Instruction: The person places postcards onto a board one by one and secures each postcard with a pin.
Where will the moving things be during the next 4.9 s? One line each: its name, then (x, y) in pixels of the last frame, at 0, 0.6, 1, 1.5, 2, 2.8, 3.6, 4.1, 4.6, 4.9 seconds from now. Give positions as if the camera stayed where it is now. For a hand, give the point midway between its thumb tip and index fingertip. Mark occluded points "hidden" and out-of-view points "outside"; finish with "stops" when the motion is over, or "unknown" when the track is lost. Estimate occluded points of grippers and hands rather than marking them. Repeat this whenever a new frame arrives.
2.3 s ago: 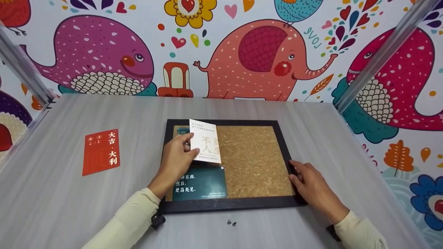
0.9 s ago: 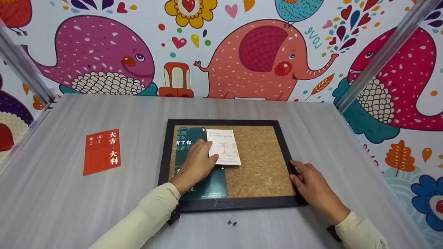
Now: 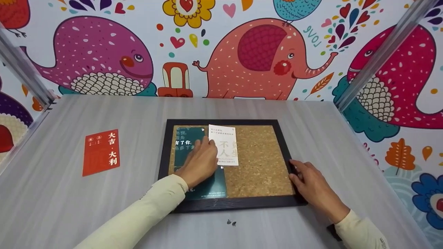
left hand: (213, 157) (213, 158) (213, 157) (196, 151) (177, 153) (166, 160) (163, 163) stops
right hand: (290, 171) (290, 171) (290, 171) (290, 171) (290, 171) (290, 171) (289, 169) (264, 194) (237, 230) (233, 230)

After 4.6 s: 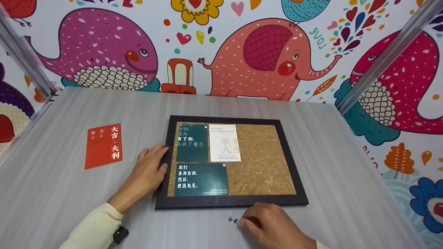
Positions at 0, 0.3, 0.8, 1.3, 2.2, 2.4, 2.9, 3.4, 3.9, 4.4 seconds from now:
small metal push pin: (235, 221) (235, 221) (235, 219) (239, 202) (247, 162) (249, 160) (250, 154) (249, 149) (247, 145) (244, 140)
right hand: (238, 227) (234, 227) (234, 228) (238, 208) (249, 167) (249, 164) (249, 158) (249, 153) (248, 149) (245, 145)

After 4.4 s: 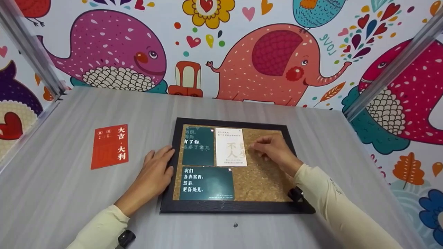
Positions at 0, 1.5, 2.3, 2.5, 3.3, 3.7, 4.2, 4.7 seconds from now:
small metal push pin: (251, 145) (243, 132) stops
right hand: (252, 150) (243, 134) stops

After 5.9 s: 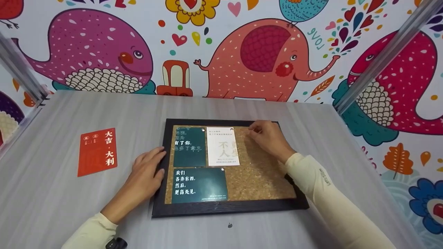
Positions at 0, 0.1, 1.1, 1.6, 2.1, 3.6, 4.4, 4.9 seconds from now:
red postcard with white characters: (98, 152) (98, 152) (98, 152) (98, 152) (98, 152) (98, 149) (105, 151) (112, 153)
left hand: (164, 164) (164, 163) (164, 163) (165, 164) (164, 164) (99, 166) (91, 170) (87, 161)
right hand: (248, 135) (253, 136) (287, 157) (290, 162) stops

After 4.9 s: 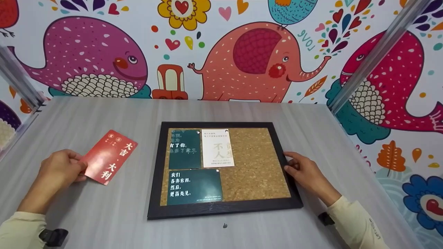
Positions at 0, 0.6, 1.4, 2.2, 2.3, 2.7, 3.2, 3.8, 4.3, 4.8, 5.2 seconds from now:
red postcard with white characters: (108, 157) (121, 154) (142, 147) (184, 149) (188, 149) (202, 150) (220, 147) (234, 148) (244, 150) (246, 151) (248, 153)
left hand: (83, 165) (102, 163) (125, 155) (169, 157) (173, 158) (188, 158) (207, 153) (223, 155) (234, 155) (238, 159) (237, 164)

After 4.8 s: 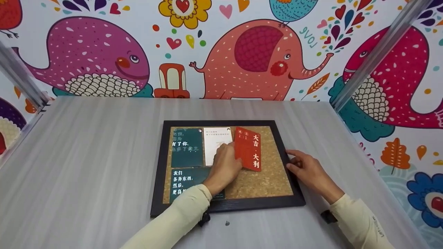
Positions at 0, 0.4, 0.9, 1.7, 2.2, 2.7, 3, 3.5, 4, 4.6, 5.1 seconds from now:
left hand: (240, 157) (240, 163) (241, 160) (244, 164) (246, 165) (245, 162) (245, 156) (245, 153) (241, 157) stops
right hand: (285, 162) (286, 162) (286, 162) (286, 161) (286, 162) (286, 161) (286, 162) (286, 161) (286, 162) (281, 166) (239, 221)

